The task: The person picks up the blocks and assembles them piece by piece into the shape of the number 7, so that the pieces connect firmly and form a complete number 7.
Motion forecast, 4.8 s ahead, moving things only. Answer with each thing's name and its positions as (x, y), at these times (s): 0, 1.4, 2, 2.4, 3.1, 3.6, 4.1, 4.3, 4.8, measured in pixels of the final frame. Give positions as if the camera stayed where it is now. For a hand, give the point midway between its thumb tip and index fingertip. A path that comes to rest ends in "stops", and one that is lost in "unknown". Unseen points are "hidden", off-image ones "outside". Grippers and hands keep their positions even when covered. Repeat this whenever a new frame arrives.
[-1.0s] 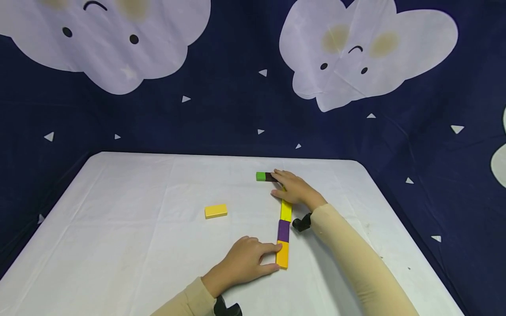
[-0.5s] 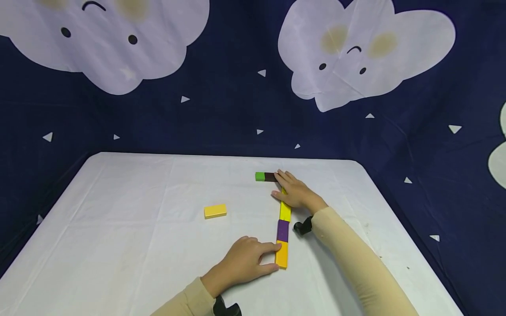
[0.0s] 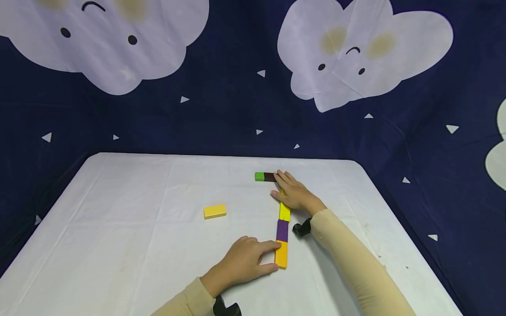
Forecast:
light yellow rectangular block: (214, 211) (217, 209) (226, 199) (238, 182) (247, 176) (249, 175) (249, 176) (249, 175) hidden
left hand: (281, 258) (222, 210) (230, 199) (242, 183) (251, 176) stops

